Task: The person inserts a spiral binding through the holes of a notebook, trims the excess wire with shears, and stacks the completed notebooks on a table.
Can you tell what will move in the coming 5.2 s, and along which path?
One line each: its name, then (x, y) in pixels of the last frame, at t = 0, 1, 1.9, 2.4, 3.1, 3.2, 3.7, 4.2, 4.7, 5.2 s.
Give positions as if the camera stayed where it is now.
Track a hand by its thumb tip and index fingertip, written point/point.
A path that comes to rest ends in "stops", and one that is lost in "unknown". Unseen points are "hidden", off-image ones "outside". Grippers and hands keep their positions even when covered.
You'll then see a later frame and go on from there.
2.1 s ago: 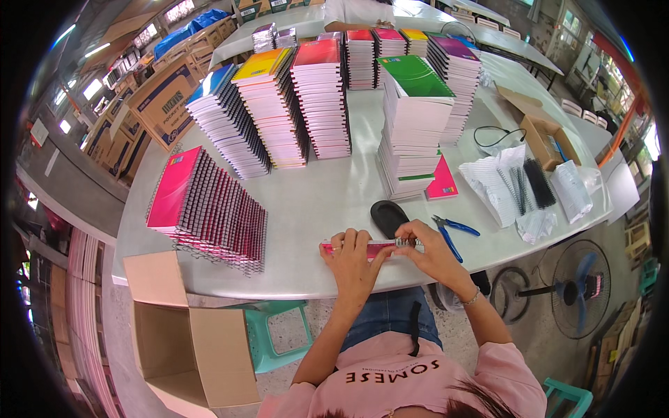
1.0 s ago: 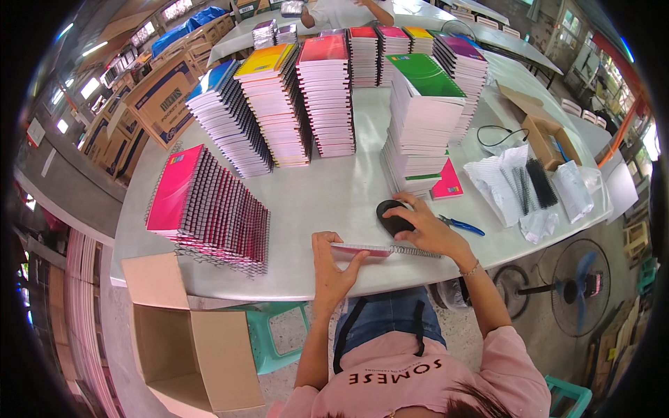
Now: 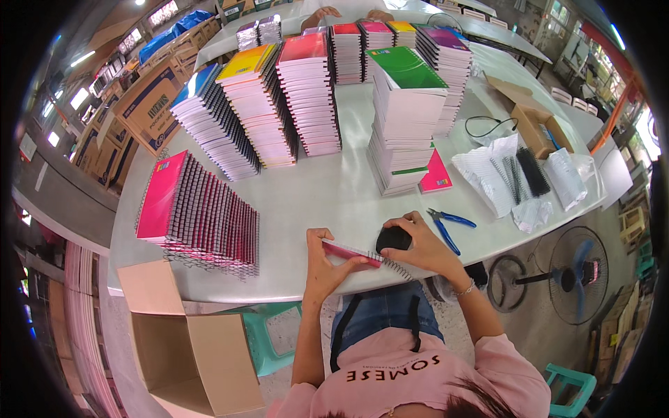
pink notebook: (351, 255) (366, 256) (365, 265) (364, 263) (371, 248) stops
black spiral binding coil: (391, 264) (398, 266) (385, 272) (372, 266) (379, 238) (379, 239) (372, 235) (371, 236) (369, 237) (365, 236)
black rubber pad: (394, 240) (413, 237) (395, 256) (386, 253) (388, 214) stops
blue-handled wire shears: (445, 225) (445, 225) (445, 225) (445, 225) (443, 225) (444, 228) (384, 269) (361, 280) (363, 283) (374, 293)
left hand: (366, 260)/(331, 238) (374, 263)/(343, 236) (376, 276)/(345, 229) (368, 271)/(349, 233) (351, 242)/(344, 235) (348, 243)/(343, 236) (354, 253)/(349, 247) (348, 261)/(347, 251) stops
right hand: (386, 258)/(386, 230) (403, 264)/(397, 229) (399, 274)/(386, 243) (390, 269)/(379, 234) (436, 236)/(445, 211) (440, 237)/(448, 215) (383, 279)/(388, 251) (360, 290)/(362, 265) (359, 291)/(360, 266) (371, 277)/(362, 272)

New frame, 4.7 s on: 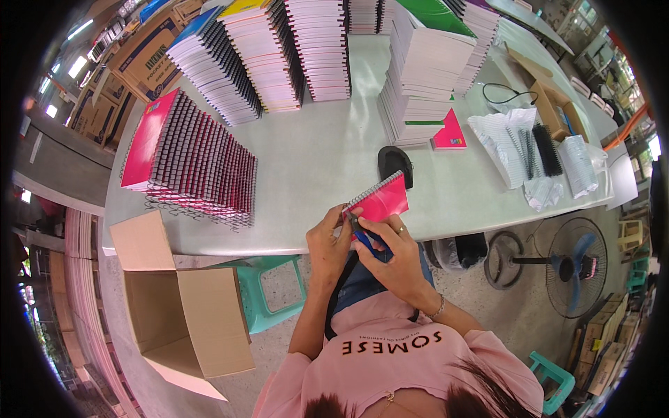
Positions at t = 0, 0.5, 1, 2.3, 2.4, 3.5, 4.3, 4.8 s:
pink notebook: (378, 202) (377, 203) (234, 150) (145, 138) stops
pink notebook: (450, 133) (450, 133) (450, 133) (468, 130) (471, 131) (373, 201) stops
black spiral binding coil: (374, 189) (369, 189) (204, 121) (138, 120) (138, 120) hidden hidden hidden
black spiral binding coil: hidden hidden hidden hidden hidden (546, 143) (434, 202) (420, 207)
blue-handled wire shears: (366, 238) (378, 251) (457, 180) (466, 185) stops
left hand: (348, 217)/(349, 204) (348, 218)/(346, 206) (172, 174)/(171, 166) (372, 160)/(365, 140) (391, 162)/(383, 141) (407, 211)/(378, 195) stops
right hand: (359, 248)/(363, 220) (373, 233)/(364, 227) (453, 184)/(455, 175) (475, 143)/(479, 144) (478, 147)/(481, 148) (547, 147)/(547, 143) (420, 209)/(416, 200) (420, 209)/(416, 204)

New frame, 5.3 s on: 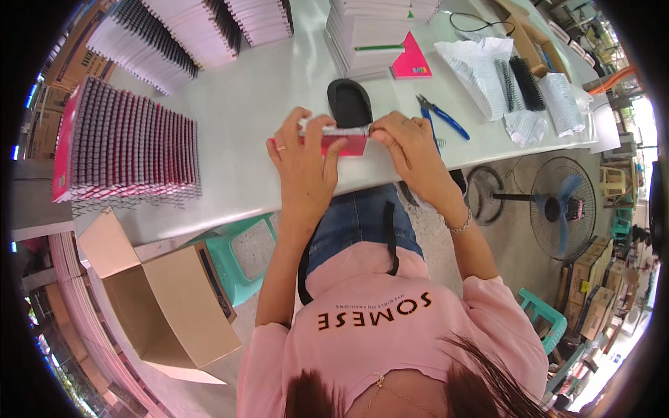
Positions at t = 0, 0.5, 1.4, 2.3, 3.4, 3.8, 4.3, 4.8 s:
pink notebook: (324, 141) (323, 150) (306, 155) (309, 154) (306, 157) (321, 163) (315, 158) (332, 147)
black spiral binding coil: (392, 134) (385, 152) (356, 165) (365, 166) (326, 165) (346, 171) (335, 169) (341, 137)
black rubber pad: (349, 102) (349, 102) (370, 157) (376, 125) (347, 160) (350, 144) (328, 139) (333, 116)
left hand: (339, 144)/(325, 123) (329, 151)/(298, 132) (329, 162)/(283, 130) (331, 166)/(287, 127) (337, 176)/(294, 114) (340, 179)/(298, 118) (336, 176)/(300, 117) (329, 147)/(296, 124)
right hand: (376, 141)/(375, 127) (369, 133)/(364, 119) (382, 183)/(374, 154) (372, 154)/(379, 122) (375, 194)/(362, 169) (361, 166)/(359, 145) (349, 174)/(342, 154) (381, 126)/(390, 91)

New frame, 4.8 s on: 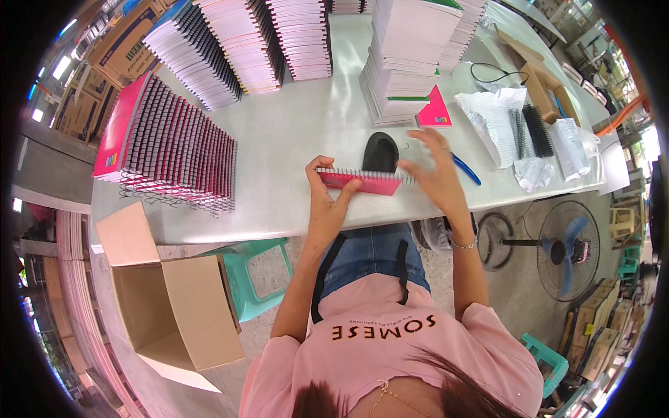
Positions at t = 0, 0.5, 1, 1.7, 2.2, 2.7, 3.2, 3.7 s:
pink notebook: (361, 183) (365, 179) (374, 179) (285, 151) (75, 115) (111, 146) (117, 119) (117, 119)
black spiral binding coil: (367, 175) (374, 166) (375, 167) (281, 123) (77, 76) hidden hidden hidden
blue-handled wire shears: (461, 165) (453, 165) (355, 211) (421, 171) (443, 155) (445, 155) (444, 154) (436, 161)
left hand: (356, 182)/(328, 158) (340, 180)/(339, 169) (334, 192)/(344, 173) (254, 174)/(238, 152) unknown
right hand: (403, 168)/(413, 137) (435, 179)/(455, 157) (353, 227)/(364, 195) (416, 179)/(415, 168) (438, 160)/(441, 148) (441, 160)/(444, 149) (439, 159)/(442, 148) (459, 132)/(460, 123)

